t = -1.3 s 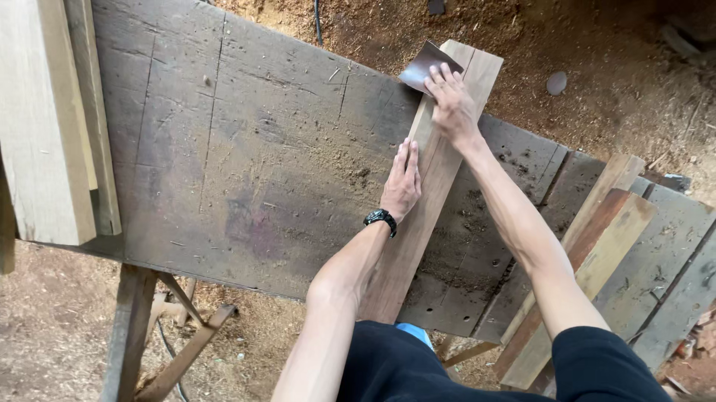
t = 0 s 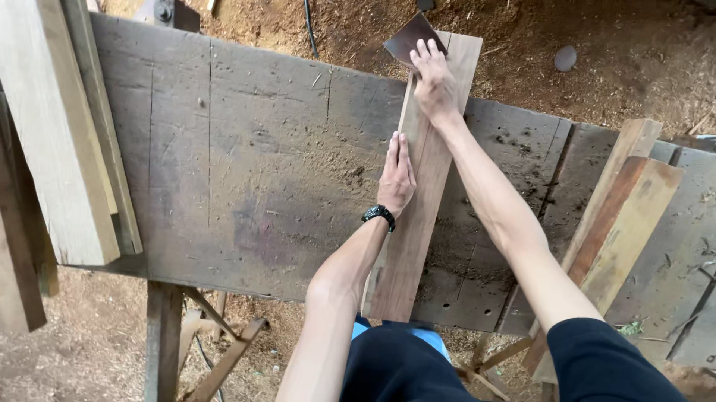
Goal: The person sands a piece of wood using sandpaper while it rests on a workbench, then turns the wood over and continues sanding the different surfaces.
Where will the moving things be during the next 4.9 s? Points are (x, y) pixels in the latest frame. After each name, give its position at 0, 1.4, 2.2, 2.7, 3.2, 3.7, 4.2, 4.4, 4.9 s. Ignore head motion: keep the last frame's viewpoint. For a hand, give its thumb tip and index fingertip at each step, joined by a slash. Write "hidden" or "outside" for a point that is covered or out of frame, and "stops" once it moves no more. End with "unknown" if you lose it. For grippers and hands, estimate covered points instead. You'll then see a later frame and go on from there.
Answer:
dark brown sandpaper sheet: (415, 44) (401, 104) (398, 98) (402, 66) (410, 99) (417, 100) (409, 174) (405, 219) (420, 170)
left hand: (406, 163)/(400, 137) (403, 154)/(396, 128) (402, 157)/(395, 130) (402, 158)/(395, 132) (404, 159)/(386, 137) (392, 123)/(410, 103) (383, 191)/(400, 179) (386, 239)/(395, 221) (400, 189)/(413, 175)
right hand: (425, 73)/(414, 54) (420, 111)/(405, 105) (418, 94)/(404, 98) (412, 70)/(403, 69) (430, 116)/(413, 109) (413, 129)/(415, 109) (414, 195)/(409, 183) (411, 242)/(406, 225) (438, 190)/(424, 173)

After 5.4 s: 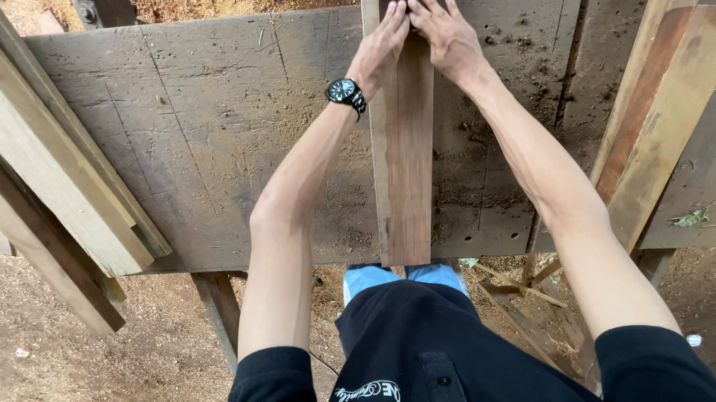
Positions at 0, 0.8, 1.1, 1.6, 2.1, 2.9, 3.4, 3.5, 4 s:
dark brown sandpaper sheet: (404, 10) (415, 135) (416, 154) (414, 15) (415, 74) (415, 161) (412, 1) outside hidden
left hand: (385, 37)/(404, 11) (393, 158)/(408, 141) (400, 187)/(413, 161) (398, 52)/(407, 31) outside (393, 190)/(409, 169) (385, 45)/(409, 16) (381, 16)/outside (386, 16)/outside
right hand: (437, 27)/(412, 11) (439, 160)/(416, 138) (430, 182)/(415, 157) (431, 56)/(416, 19) outside (429, 188)/(416, 167) (444, 30)/(415, 6) outside (450, 10)/outside

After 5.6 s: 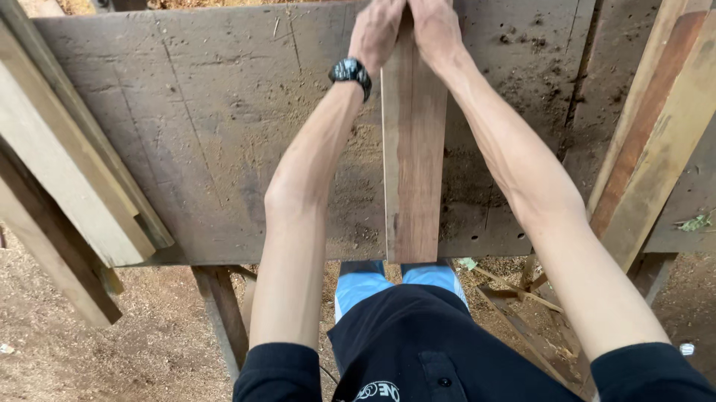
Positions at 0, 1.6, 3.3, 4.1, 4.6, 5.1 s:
left hand: (380, 11)/outside outside (381, 23)/(394, 9) (394, 181)/(408, 162) unknown
right hand: (418, 0)/outside outside unknown

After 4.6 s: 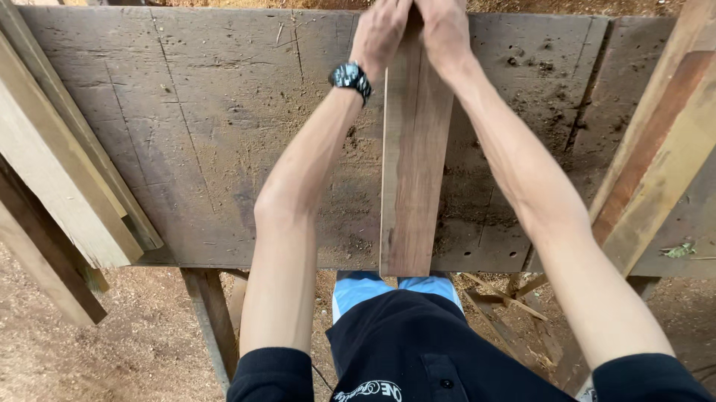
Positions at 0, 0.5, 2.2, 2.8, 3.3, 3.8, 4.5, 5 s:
dark brown sandpaper sheet: hidden hidden hidden (443, 204) outside (447, 98) (441, 214) (446, 40)
right hand: (439, 18)/outside (435, 62)/(423, 35) unknown

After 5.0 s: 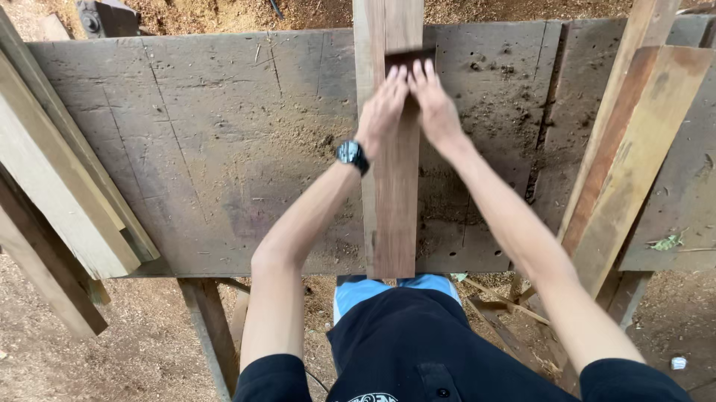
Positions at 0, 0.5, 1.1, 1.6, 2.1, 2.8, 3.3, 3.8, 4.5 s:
dark brown sandpaper sheet: (409, 65) (412, 147) (414, 232) (409, 68) (407, 139) (405, 229) (384, 40) (387, 122) (390, 219)
left hand: (381, 99)/(401, 76) (386, 27)/(402, 3) (400, 259)/(409, 243) (387, 99)/(399, 74) (386, 21)/(397, 15) (390, 252)/(398, 236) (367, 72)/(378, 50) unknown
right hand: (440, 96)/(412, 71) (431, 12)/outside (427, 259)/(414, 239) (435, 103)/(412, 76) (432, 11)/(417, 11) (417, 254)/(403, 234) (392, 68)/(384, 49) unknown

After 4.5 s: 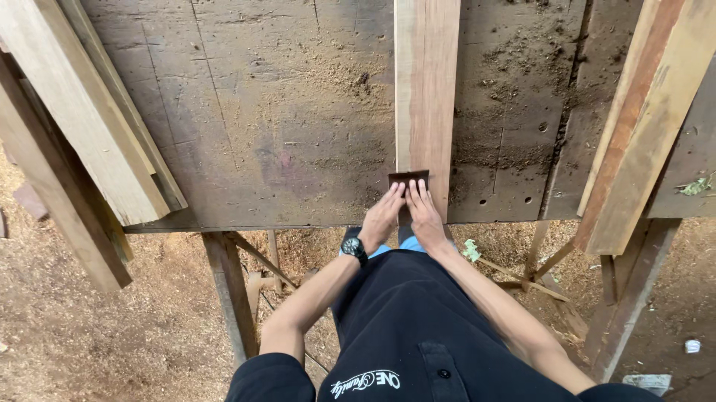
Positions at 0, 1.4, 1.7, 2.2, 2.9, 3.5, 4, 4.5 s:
dark brown sandpaper sheet: (408, 183) (399, 142) (400, 172) outside (393, 45) (400, 146) hidden hidden
left hand: (393, 207)/(402, 194) (380, 168)/(392, 148) (382, 194)/(393, 186) (371, 23)/outside (371, 78)/(384, 55) (383, 170)/(393, 158) outside unknown
right hand: (418, 209)/(407, 187) (408, 167)/(398, 148) (410, 196)/(398, 176) (408, 18)/outside (403, 64)/(402, 46) (416, 175)/(399, 153) outside outside

